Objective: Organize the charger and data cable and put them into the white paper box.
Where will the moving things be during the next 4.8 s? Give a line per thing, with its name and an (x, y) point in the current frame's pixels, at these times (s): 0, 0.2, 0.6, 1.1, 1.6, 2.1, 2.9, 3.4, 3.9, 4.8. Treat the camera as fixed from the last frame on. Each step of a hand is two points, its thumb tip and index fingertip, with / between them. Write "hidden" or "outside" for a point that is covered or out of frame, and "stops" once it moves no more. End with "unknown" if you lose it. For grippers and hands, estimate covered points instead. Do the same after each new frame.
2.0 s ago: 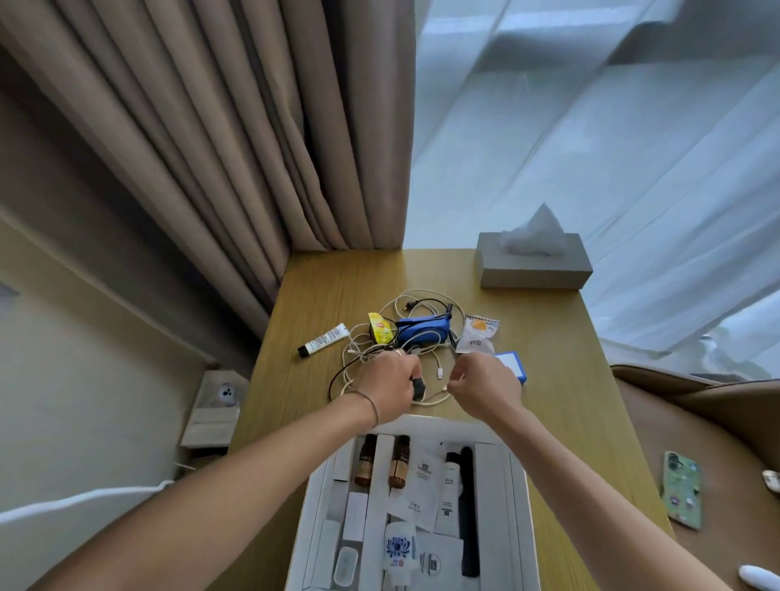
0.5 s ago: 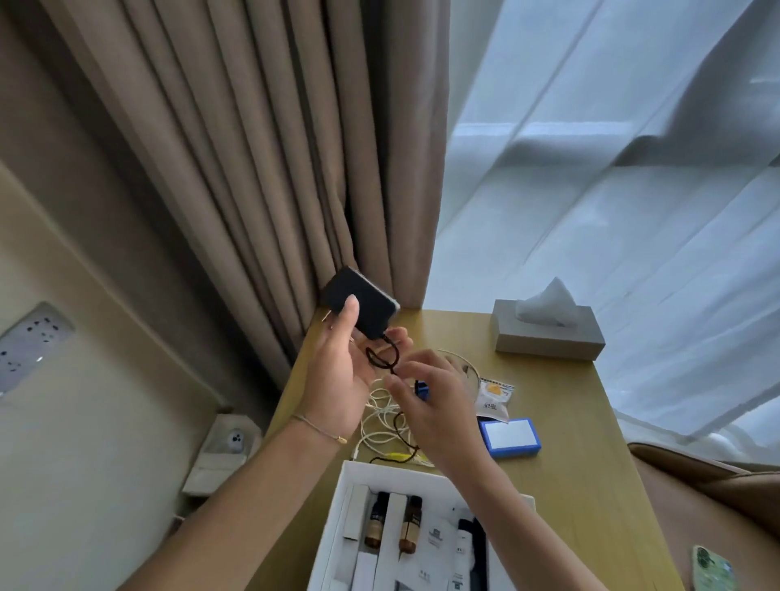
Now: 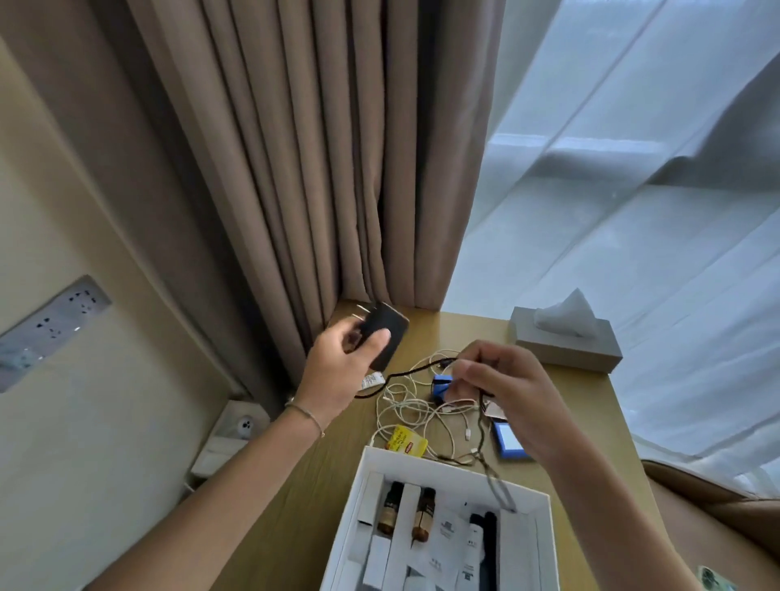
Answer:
black power adapter with cord: (381, 334) (418, 382) (432, 358) (421, 422) (388, 382) (419, 399) (403, 464) (448, 491) (446, 493) outside
left hand: (384, 329)/(381, 330) (422, 390)/(421, 372) (421, 371)/(405, 331) (410, 420)/(416, 393) (377, 388)/(370, 349) (393, 410)/(385, 358) (385, 453)/(410, 417) (426, 497)/(422, 457) (432, 513)/(433, 476) (348, 518)/(375, 495)
right hand: (453, 366)/(451, 379) (441, 350)/(441, 366) (441, 380)/(425, 398) (446, 359)/(446, 383) (399, 452)/(402, 482) (424, 436)/(426, 462) (425, 477)/(426, 506) (444, 501)/(435, 490) (457, 482)/(446, 478) outside/(477, 590)

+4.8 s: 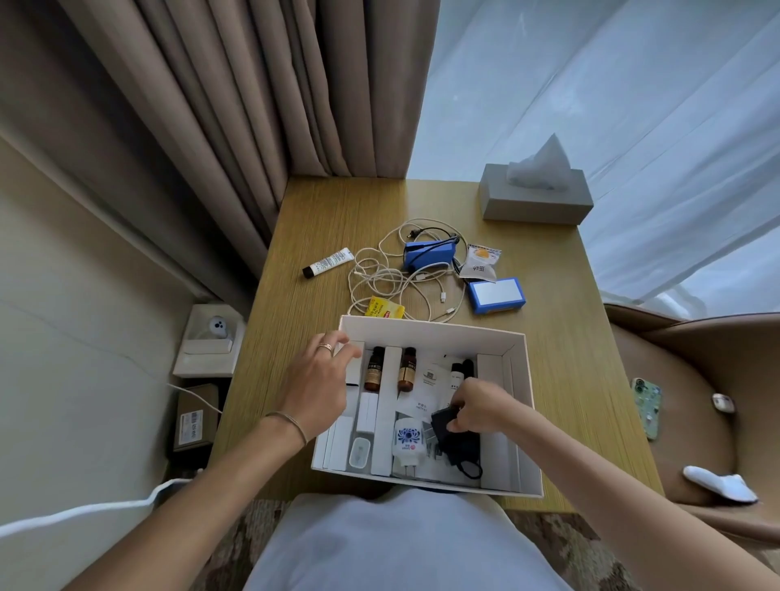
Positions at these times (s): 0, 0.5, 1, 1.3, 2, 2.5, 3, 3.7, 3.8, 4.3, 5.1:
short white data cable: (396, 288) (396, 288) (396, 288) (415, 273) (442, 248) (401, 178) (287, 165) (363, 213) (360, 212) (283, 200) (303, 247)
left hand: (334, 381)/(357, 358) (351, 357)/(368, 342) (404, 290)/(415, 279) (406, 281)/(412, 267) (450, 236)/(439, 259) (401, 103)/(411, 133) (137, 35)/(167, 49) (414, 215)/(394, 252) (416, 225)/(398, 253) (276, 176)/(312, 204) (301, 212)/(315, 234)
right hand: (448, 424)/(459, 420) (450, 387)/(444, 378) (459, 278)/(447, 277) (465, 282)/(454, 281) (481, 250)/(476, 227) (381, 215)/(377, 195) (408, 166)/(416, 195) (369, 183)/(376, 220) (365, 185)/(374, 213) (422, 187)/(406, 218) (421, 254)/(424, 278)

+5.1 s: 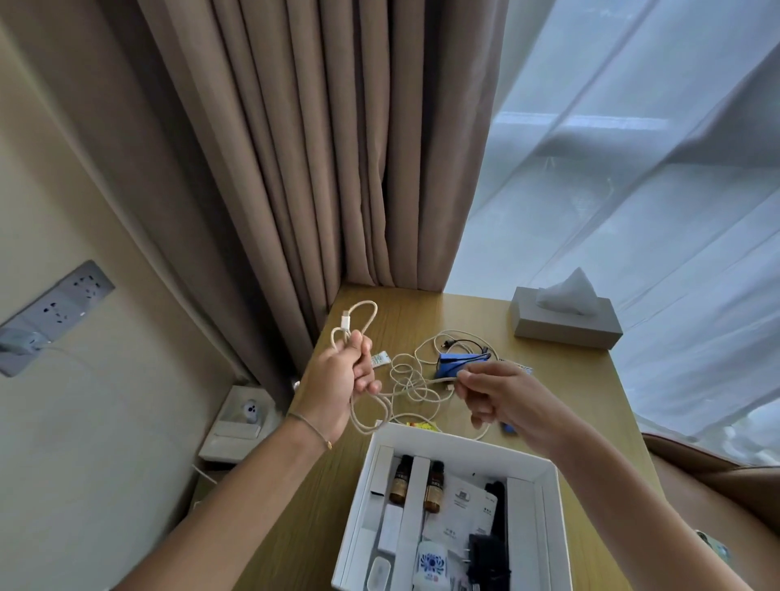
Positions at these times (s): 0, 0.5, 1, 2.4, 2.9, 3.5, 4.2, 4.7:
short white data cable: (358, 363) (435, 426) (451, 486) (473, 496) (483, 509) (476, 527) stops
left hand: (359, 332)/(369, 353) (465, 424)/(471, 430) (459, 491)/(463, 496) (487, 537)/(477, 515) (485, 516)/(486, 524) (498, 422)/(499, 408) (444, 403)/(448, 401) (423, 422)/(423, 422)
right hand: (456, 377)/(458, 400) (443, 400)/(459, 420) (507, 463)/(505, 474) (510, 482)/(502, 490) (527, 496)/(518, 505) (534, 417)/(528, 419) (507, 382)/(507, 357) (513, 376)/(513, 373)

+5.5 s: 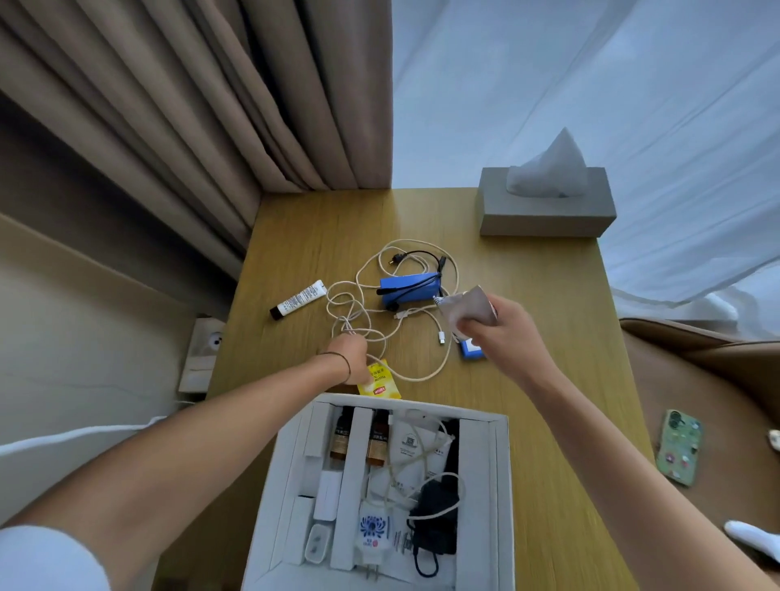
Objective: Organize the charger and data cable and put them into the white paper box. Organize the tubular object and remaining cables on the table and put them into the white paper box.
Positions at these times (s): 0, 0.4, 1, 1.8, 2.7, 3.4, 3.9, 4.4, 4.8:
white snack packet: (464, 310) (453, 352) (456, 378) (411, 446) (400, 465) (408, 457) stops
yellow tea sachet: (379, 383) (383, 381) (396, 382) (390, 347) (342, 458) (383, 540) (385, 549) stops
left hand: (369, 378)/(357, 373) (355, 371)/(357, 366) (379, 382)/(400, 358) (387, 344)/(374, 346) (345, 446)/(350, 440) (386, 526)/(388, 502) (390, 502)/(386, 497) (353, 381)/(357, 378) (301, 326)/(309, 324)
right hand: (462, 321)/(457, 325) (446, 361)/(447, 353) (447, 385)/(444, 379) (408, 452)/(424, 426) (400, 460)/(412, 422) (424, 459)/(421, 442) (429, 454)/(422, 439) (407, 360)/(396, 355) (379, 303)/(364, 302)

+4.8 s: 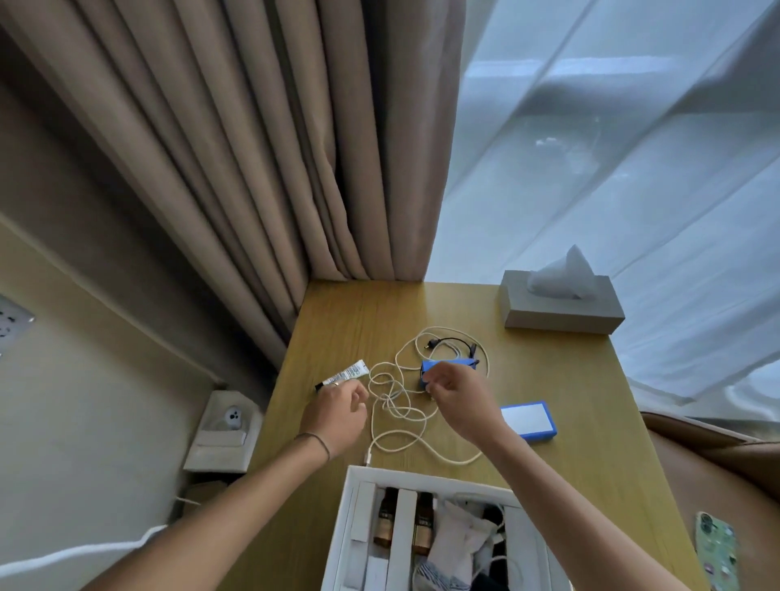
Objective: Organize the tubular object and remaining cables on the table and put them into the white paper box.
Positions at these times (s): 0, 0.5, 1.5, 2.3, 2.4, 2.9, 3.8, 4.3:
long white data cable: (397, 396) (397, 396) (392, 392) (434, 413) (439, 410) (467, 395) (365, 342) (307, 373)
white tube with black cap: (344, 375) (350, 372) (329, 417) (415, 566) (417, 567) (400, 568) stops
left hand: (359, 403)/(367, 402) (344, 378)/(344, 365) (335, 417)/(339, 426) (421, 564)/(411, 564) (425, 564)/(413, 564) (453, 418)/(444, 360) (340, 249)/(328, 301) (204, 270)/(219, 325)
right hand: (436, 385)/(423, 384) (422, 401)/(412, 402) (401, 403)/(401, 412) (447, 393)/(445, 406) (453, 390)/(451, 403) (477, 356)/(476, 366) (398, 370)/(398, 404) (394, 382)/(402, 411)

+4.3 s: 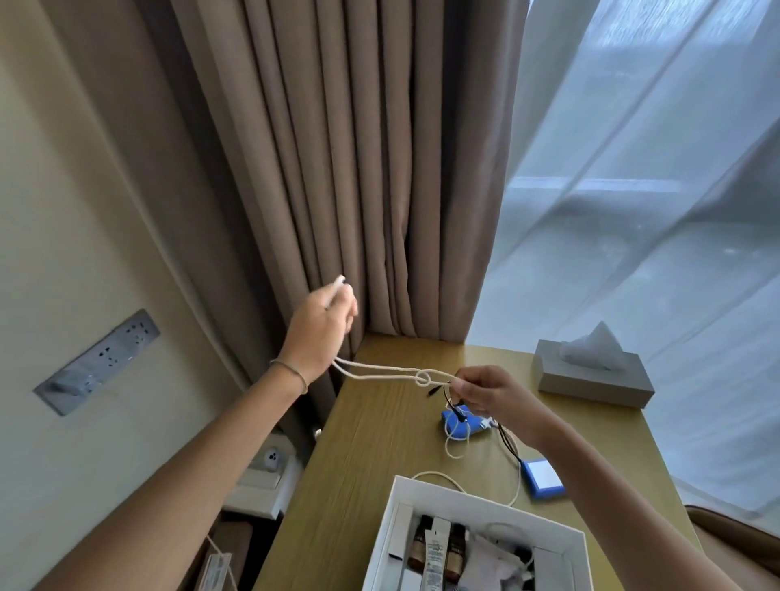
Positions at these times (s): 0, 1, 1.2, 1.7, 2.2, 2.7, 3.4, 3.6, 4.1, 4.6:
long white data cable: (384, 370) (384, 330) (389, 342) (401, 393) (346, 358) (401, 365) (407, 374) (395, 366) (292, 357) (368, 411)
left hand: (343, 284)/(346, 317) (370, 310)/(360, 350) (360, 336)/(361, 372) (402, 377)/(426, 392) (341, 320)/(357, 341) (423, 360)/(419, 374) (434, 357)/(436, 383) (404, 345)/(408, 374) (295, 321)/(291, 341) (382, 384)/(385, 415)
right hand: (448, 381)/(451, 403) (464, 367)/(467, 390) (451, 364)/(454, 390) (413, 392)/(417, 416) (444, 405)/(451, 432) (458, 366)/(446, 374) (429, 382)/(436, 416) (422, 400)/(429, 432) (494, 423)/(504, 444) (476, 380)/(463, 396)

